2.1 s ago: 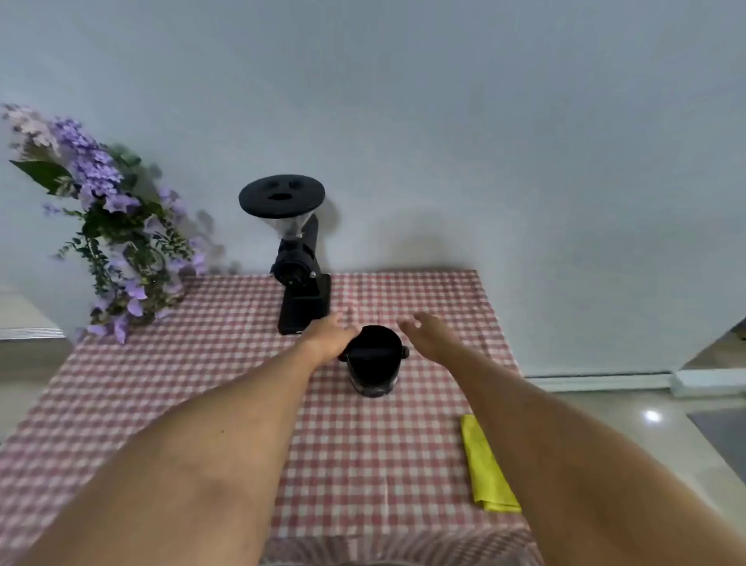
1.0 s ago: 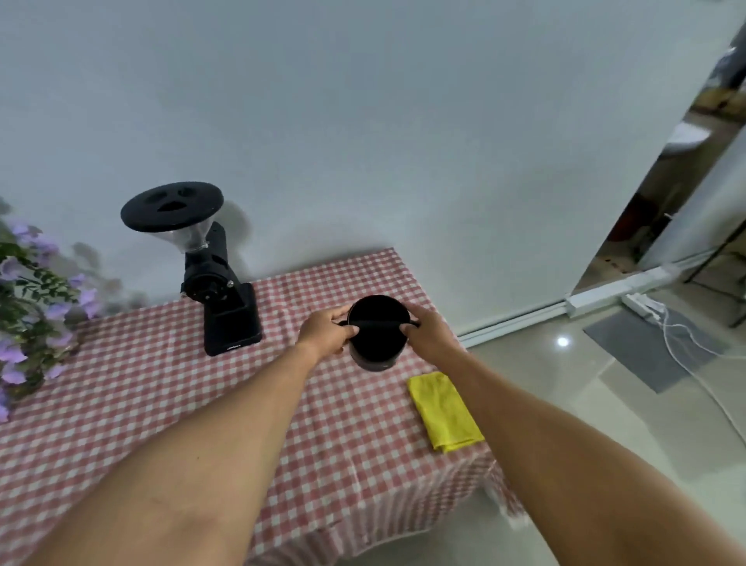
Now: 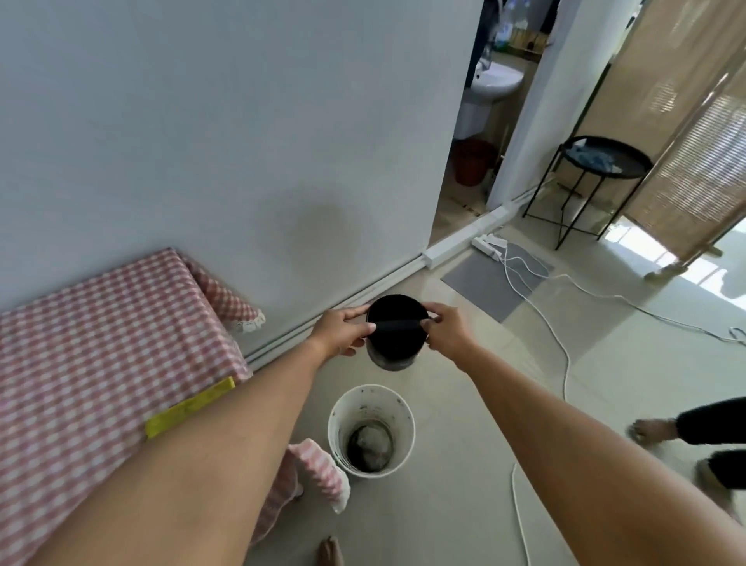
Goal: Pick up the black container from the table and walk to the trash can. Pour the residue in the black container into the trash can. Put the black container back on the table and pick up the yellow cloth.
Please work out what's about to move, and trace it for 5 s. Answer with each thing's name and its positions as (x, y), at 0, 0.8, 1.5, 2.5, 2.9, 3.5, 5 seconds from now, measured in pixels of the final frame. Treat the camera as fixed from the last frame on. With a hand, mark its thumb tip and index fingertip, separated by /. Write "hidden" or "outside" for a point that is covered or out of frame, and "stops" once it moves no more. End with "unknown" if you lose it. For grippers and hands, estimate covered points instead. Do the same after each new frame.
black round container: (395, 331) (400, 340) (378, 399) (372, 403) (371, 400) (370, 403) (45, 420)
left hand: (374, 328)/(369, 308) (391, 335)/(389, 328) (374, 398)/(365, 388) (373, 426)/(372, 392) (370, 427)/(379, 395) (371, 408)/(358, 391) (17, 421)/(14, 390)
right hand: (426, 323)/(415, 309) (424, 333)/(416, 323) (396, 387)/(394, 381) (413, 427)/(411, 406) (414, 427)/(410, 406) (394, 415)/(401, 396) (92, 384)/(98, 365)

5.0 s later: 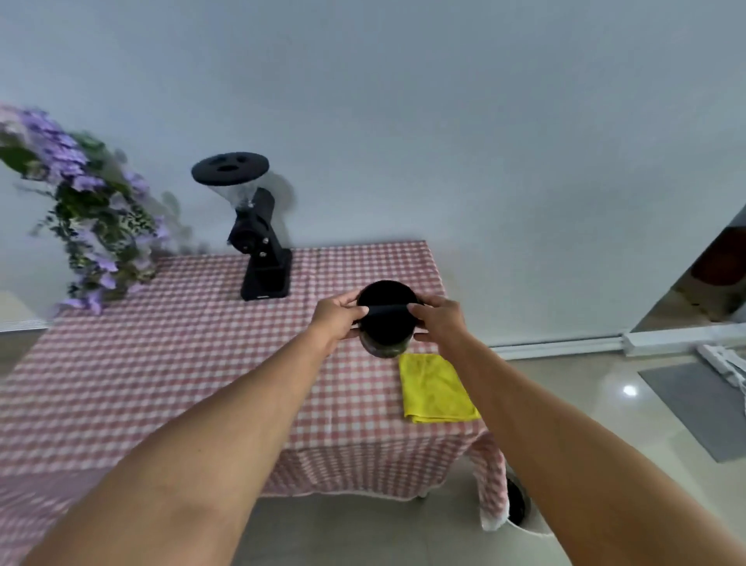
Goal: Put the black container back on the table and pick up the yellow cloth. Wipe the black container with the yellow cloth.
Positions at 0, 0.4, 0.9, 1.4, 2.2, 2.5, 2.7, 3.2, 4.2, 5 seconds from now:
black round container: (387, 319) (335, 337) (330, 322) (336, 323) (352, 332) (349, 333) (349, 334) (342, 337) (316, 333) (319, 331)
yellow cloth: (435, 389) (435, 389) (435, 389) (435, 389) (435, 389) (435, 389) (422, 388) (386, 349) (338, 333) (337, 339)
left hand: (365, 313)/(362, 294) (311, 332)/(312, 312) (309, 320)/(307, 303) (330, 315)/(332, 295) (344, 321)/(344, 307) (335, 322)/(341, 308) (343, 309)/(344, 308) (336, 318)/(330, 314) (318, 325)/(321, 322) (314, 332)/(317, 321)
right hand: (409, 310)/(409, 300) (355, 326)/(358, 315) (349, 312)/(352, 302) (350, 311)/(351, 305) (419, 360)/(437, 340) (420, 377)/(461, 354) (427, 378)/(463, 363) (393, 329)/(395, 326) (329, 333)/(331, 310) (341, 316)/(342, 306)

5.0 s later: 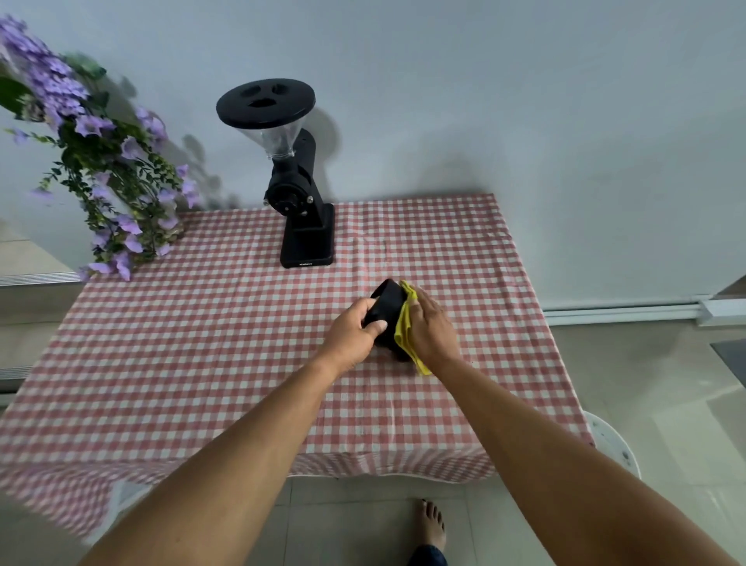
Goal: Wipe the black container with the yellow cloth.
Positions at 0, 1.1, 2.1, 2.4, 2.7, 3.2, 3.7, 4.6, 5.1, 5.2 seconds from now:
black round container: (388, 317) (377, 306) (370, 314) (360, 311) (366, 310) (373, 320) (376, 328) (363, 309) (352, 321) (348, 315)
yellow cloth: (408, 327) (399, 315) (386, 322) (378, 322) (383, 329) (406, 334) (387, 311) (380, 330) (367, 339) (366, 330)
left hand: (382, 319)/(384, 304) (368, 326)/(374, 310) (360, 313)/(359, 294) (354, 313)/(355, 296) (351, 311)/(351, 295) (351, 316)/(354, 299) (355, 320)/(360, 302) (342, 321)/(350, 306) (346, 316)/(344, 317) (343, 319)/(340, 322)
right hand: (415, 300)/(413, 284) (403, 301)/(402, 279) (393, 306)/(392, 284) (381, 314)/(376, 286) (384, 320)/(387, 294) (410, 296)/(398, 304) (383, 278)/(379, 271) (382, 317)/(393, 292) (380, 315)/(380, 299) (370, 317)/(369, 296)

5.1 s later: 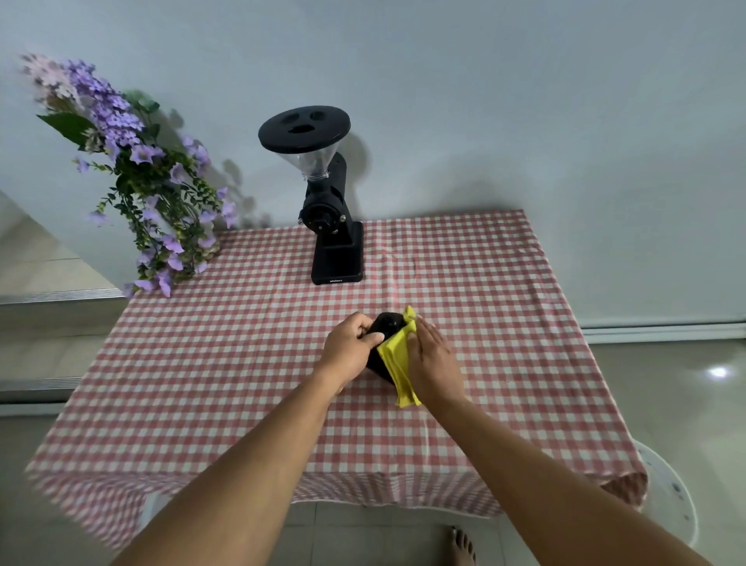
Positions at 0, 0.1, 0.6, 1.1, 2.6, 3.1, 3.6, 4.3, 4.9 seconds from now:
black round container: (386, 338) (381, 333) (386, 344) (373, 335) (368, 334) (382, 344) (369, 365) (375, 357) (383, 371)
yellow cloth: (401, 357) (400, 348) (411, 357) (396, 341) (394, 351) (412, 360) (388, 375) (403, 377) (405, 359)
left hand: (379, 333)/(377, 334) (376, 336)/(374, 339) (371, 344)/(369, 345) (368, 345)/(366, 345) (371, 355)/(359, 323) (379, 360)/(365, 324) (357, 357)/(361, 346) (352, 351)/(358, 332) (369, 349)/(382, 332)
right hand: (414, 333)/(413, 316) (404, 335)/(402, 313) (421, 327)/(417, 313) (392, 332)/(388, 308) (394, 336)/(392, 314) (421, 330)/(416, 323) (398, 352)/(394, 334) (414, 345)/(403, 350) (394, 314)/(386, 316)

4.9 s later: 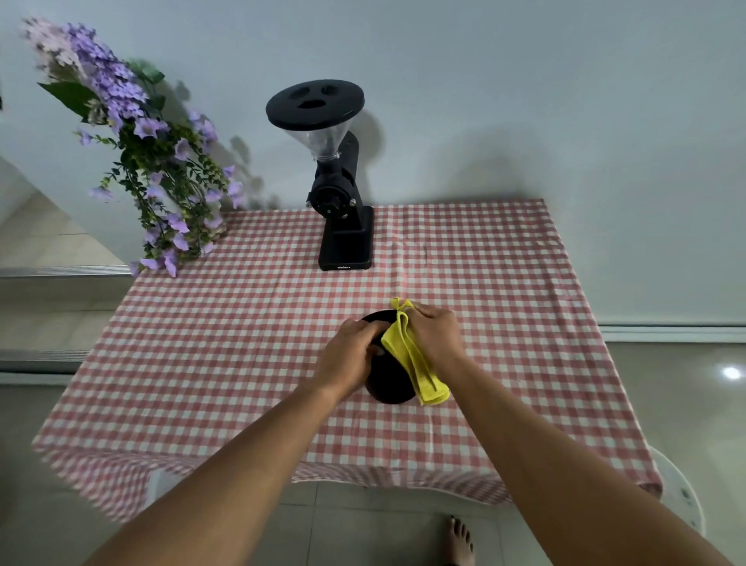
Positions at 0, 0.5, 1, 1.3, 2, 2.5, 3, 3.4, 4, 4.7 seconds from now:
black round container: (388, 364) (386, 358) (378, 353) (376, 352) (375, 347) (367, 352) (357, 361) (356, 363) (367, 366) (383, 374)
yellow cloth: (411, 354) (410, 342) (390, 333) (404, 357) (404, 364) (394, 364) (369, 350) (371, 359) (403, 375) (420, 387)
left hand: (375, 341)/(389, 324) (367, 342)/(379, 324) (357, 339)/(374, 325) (357, 345)/(369, 325) (354, 343)/(365, 322) (375, 329)/(376, 332) (359, 335)/(365, 336) (358, 348)/(362, 333) (386, 373)/(381, 346) (364, 337)/(360, 315)
right hand: (403, 306)/(394, 308) (405, 309)/(399, 310) (401, 332)/(397, 309) (411, 318)/(403, 320) (414, 338)/(412, 328) (406, 345)/(399, 333) (374, 330)/(365, 315) (371, 324)/(359, 318) (383, 313)/(384, 337) (403, 336)/(416, 359)

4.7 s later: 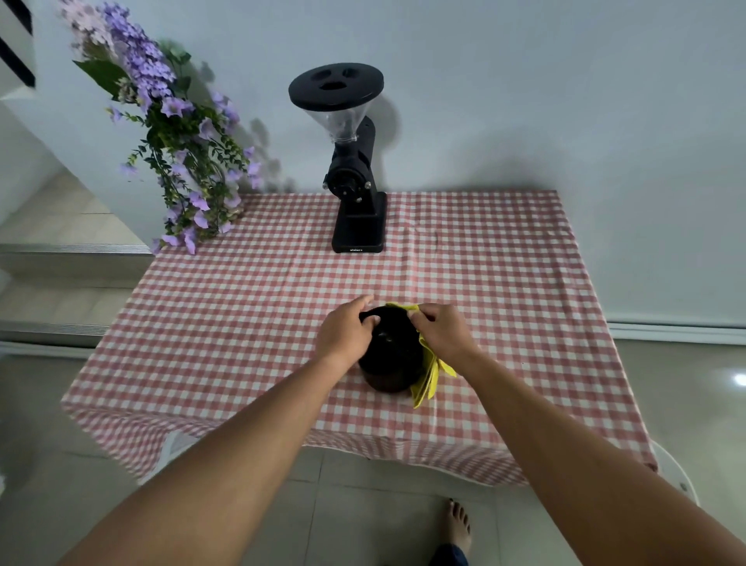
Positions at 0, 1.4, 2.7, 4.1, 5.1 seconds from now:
black round container: (392, 349) (402, 326) (394, 338) (399, 304) (400, 328)
yellow cloth: (427, 362) (437, 338) (419, 314) (428, 301) (438, 336)
left hand: (374, 313)/(371, 293) (384, 320)/(378, 296) (392, 322)/(378, 313) (389, 298)/(387, 279) (406, 323)/(396, 307)
right hand: (412, 313)/(424, 335) (429, 299)/(431, 315) (418, 301)/(411, 295) (441, 286)/(435, 303) (439, 319)/(447, 332)

